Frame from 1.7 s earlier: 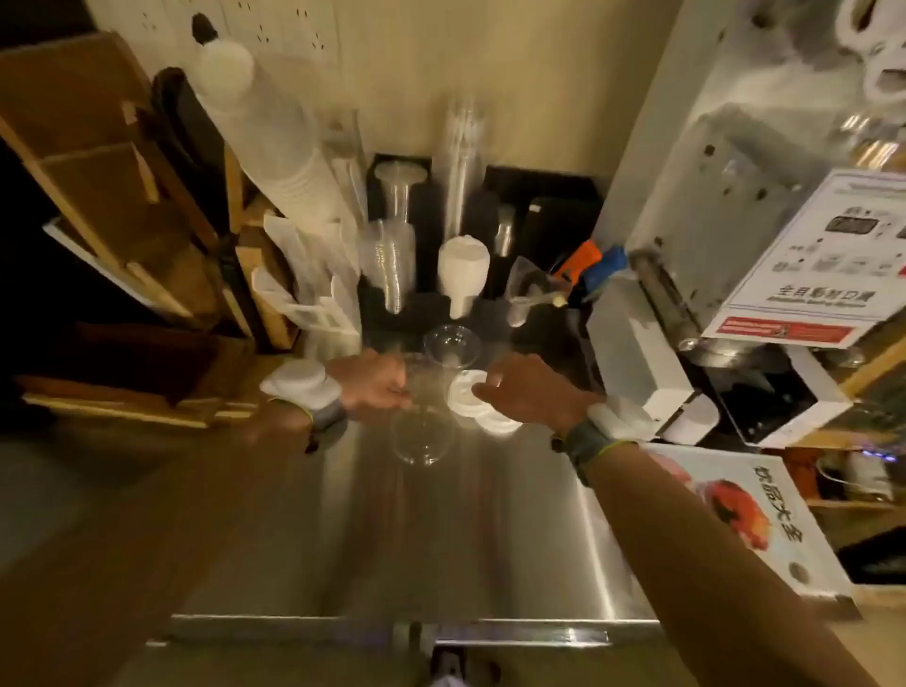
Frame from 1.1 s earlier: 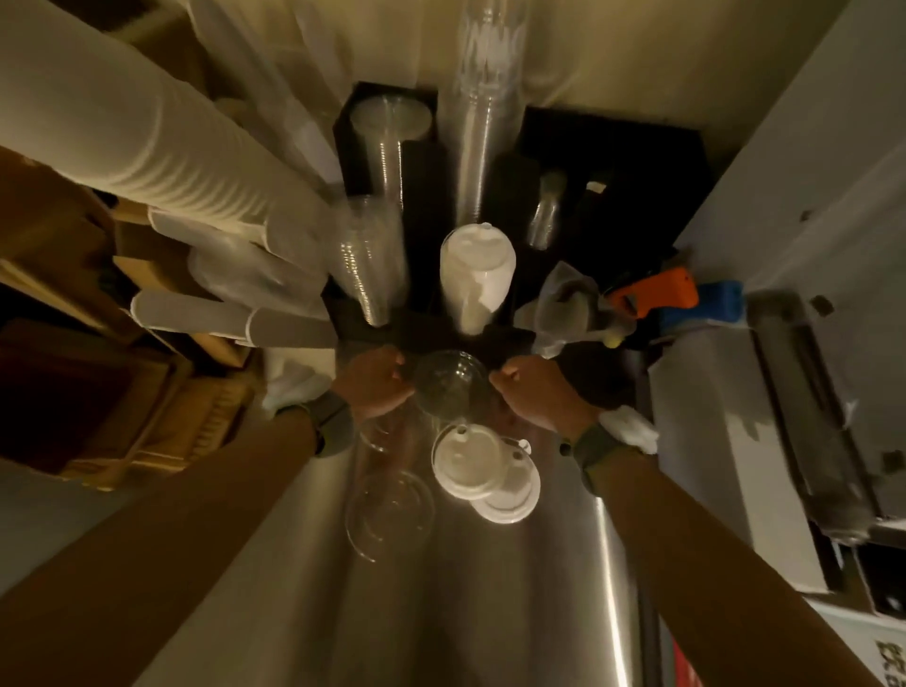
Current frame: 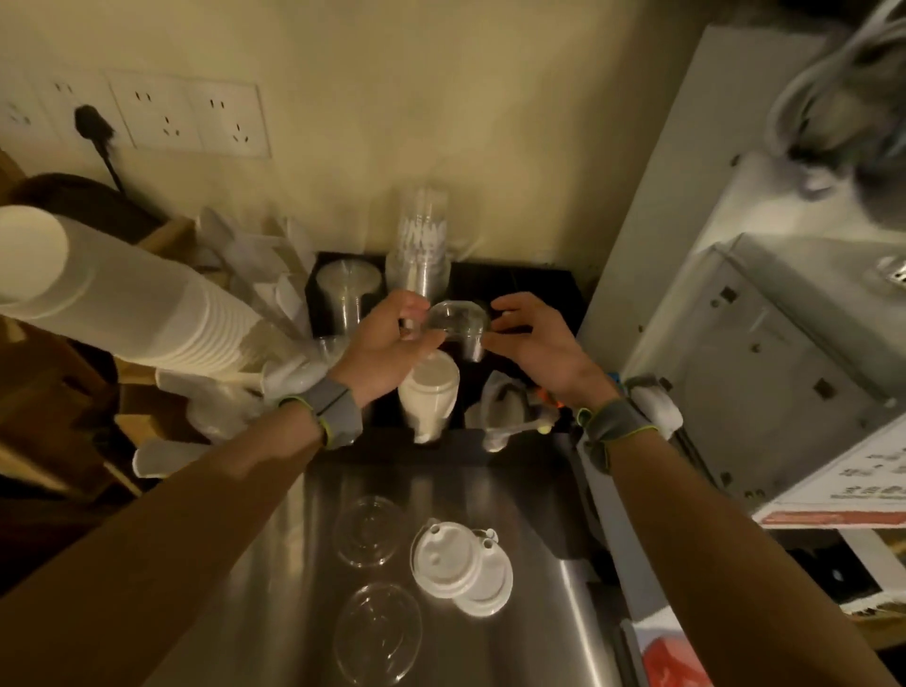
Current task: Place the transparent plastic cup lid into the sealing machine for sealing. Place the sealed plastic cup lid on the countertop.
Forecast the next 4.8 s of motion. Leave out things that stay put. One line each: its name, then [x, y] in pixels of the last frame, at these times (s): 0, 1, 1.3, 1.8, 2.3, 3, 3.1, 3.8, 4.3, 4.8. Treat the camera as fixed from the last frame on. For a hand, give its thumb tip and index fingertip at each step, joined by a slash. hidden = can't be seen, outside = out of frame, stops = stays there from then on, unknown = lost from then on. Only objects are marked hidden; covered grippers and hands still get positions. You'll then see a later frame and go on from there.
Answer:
clear domed plastic lid: [456, 323] [482, 289] [481, 317] hidden hidden hidden hidden hidden hidden hidden
clear flat plastic lid: [369, 531] [369, 531] [369, 531] [369, 531] [369, 531] [370, 510] [370, 499] [336, 353] stops
left hand: [441, 337]/[430, 311] [468, 328]/[465, 293] [458, 349]/[460, 319] [466, 342]/[480, 285] [352, 532]/[354, 503] [354, 545]/[338, 516] [355, 530]/[339, 498] [326, 369]/[289, 335] [330, 381]/[286, 351] [335, 377]/[281, 333]
right hand: [480, 338]/[489, 309] [492, 305]/[486, 282] [486, 323]/[492, 306] [476, 329]/[482, 289] [399, 495]/[399, 472] [393, 533]/[384, 485] [394, 518]/[386, 477] [357, 373]/[341, 333] [344, 386]/[330, 344] [348, 386]/[337, 323]

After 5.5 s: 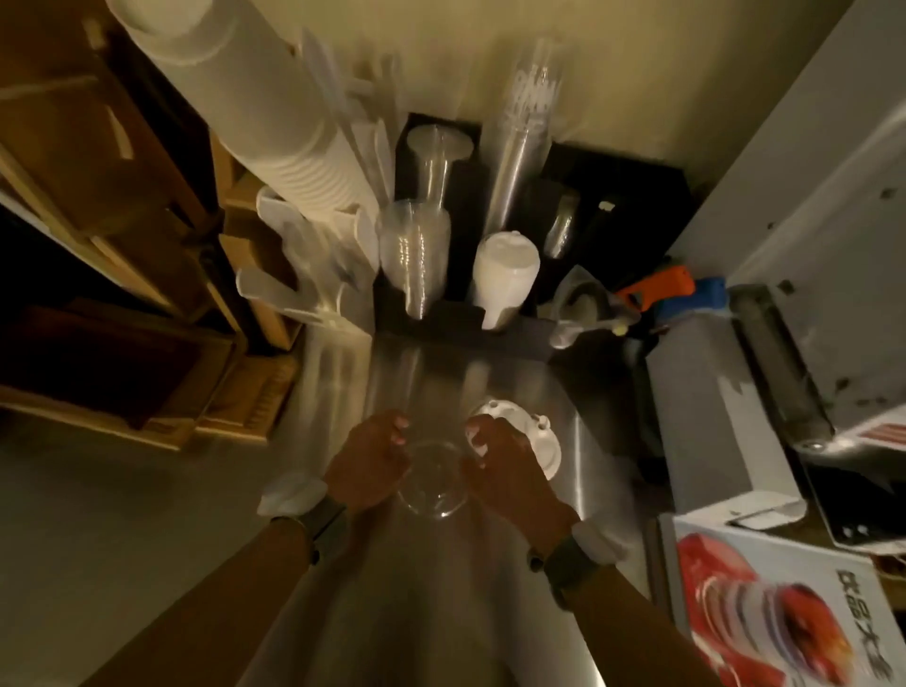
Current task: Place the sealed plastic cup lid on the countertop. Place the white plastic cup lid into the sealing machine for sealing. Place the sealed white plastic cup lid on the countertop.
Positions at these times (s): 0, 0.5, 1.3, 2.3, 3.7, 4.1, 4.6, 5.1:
clear flat plastic lid: [433, 479] [437, 481] [456, 229] [438, 138] hidden hidden hidden hidden
white plastic cup lid: [501, 425] [501, 425] [501, 425] hidden [501, 431] [514, 389] [531, 261] [514, 251]
left hand: [404, 454]/[407, 425] [405, 485]/[406, 460] [448, 254]/[421, 215] [432, 162]/[412, 136] [492, 463]/[485, 418] [508, 423]/[497, 378] [522, 277]/[518, 231] [499, 252]/[508, 229]
right hand: [460, 455]/[465, 430] [479, 501]/[470, 499] [481, 246]/[480, 224] [450, 156]/[455, 145] [509, 458]/[516, 401] [523, 416]/[533, 363] [534, 288]/[545, 241] [504, 270]/[524, 240]

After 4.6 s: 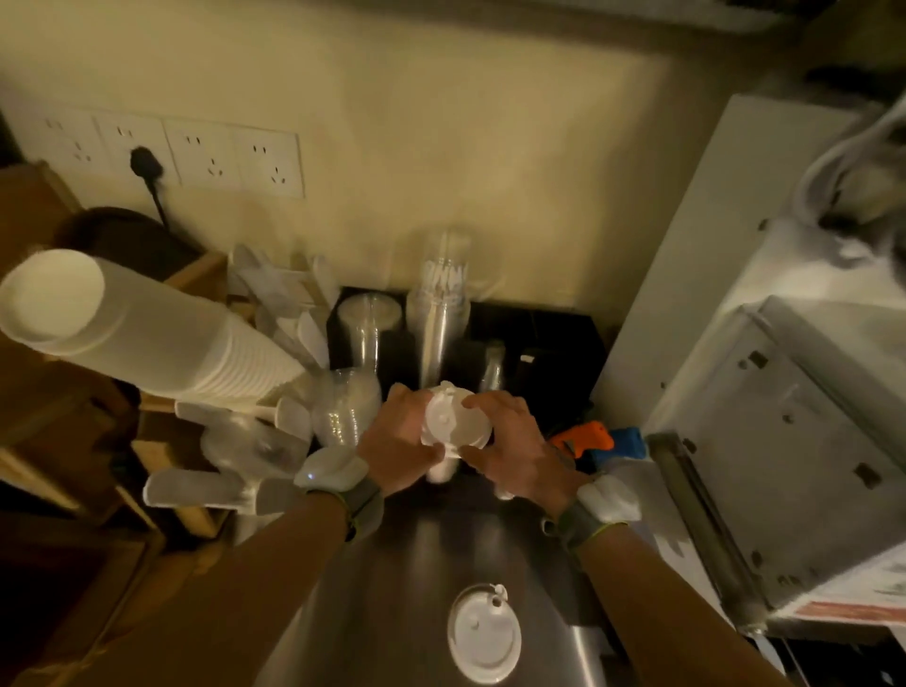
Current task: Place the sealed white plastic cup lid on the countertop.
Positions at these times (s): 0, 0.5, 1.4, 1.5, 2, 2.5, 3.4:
white plastic cup lid: [456, 419] [445, 399] [441, 402] [441, 402] [441, 402] [441, 402] hidden
white plastic cup lid: [484, 633] [484, 633] [484, 633] [480, 624] [480, 615] [461, 480] [442, 401]
left hand: [445, 440]/[439, 393] [429, 407]/[437, 382] [475, 592]/[472, 539] [479, 648]/[470, 575] [462, 665]/[459, 596] [445, 522]/[436, 461] [434, 420]/[423, 391]
right hand: [461, 446]/[467, 398] [436, 422]/[454, 388] [501, 544]/[500, 511] [508, 603]/[506, 561] [496, 668]/[499, 609] [477, 523]/[477, 473] [458, 420]/[461, 387]

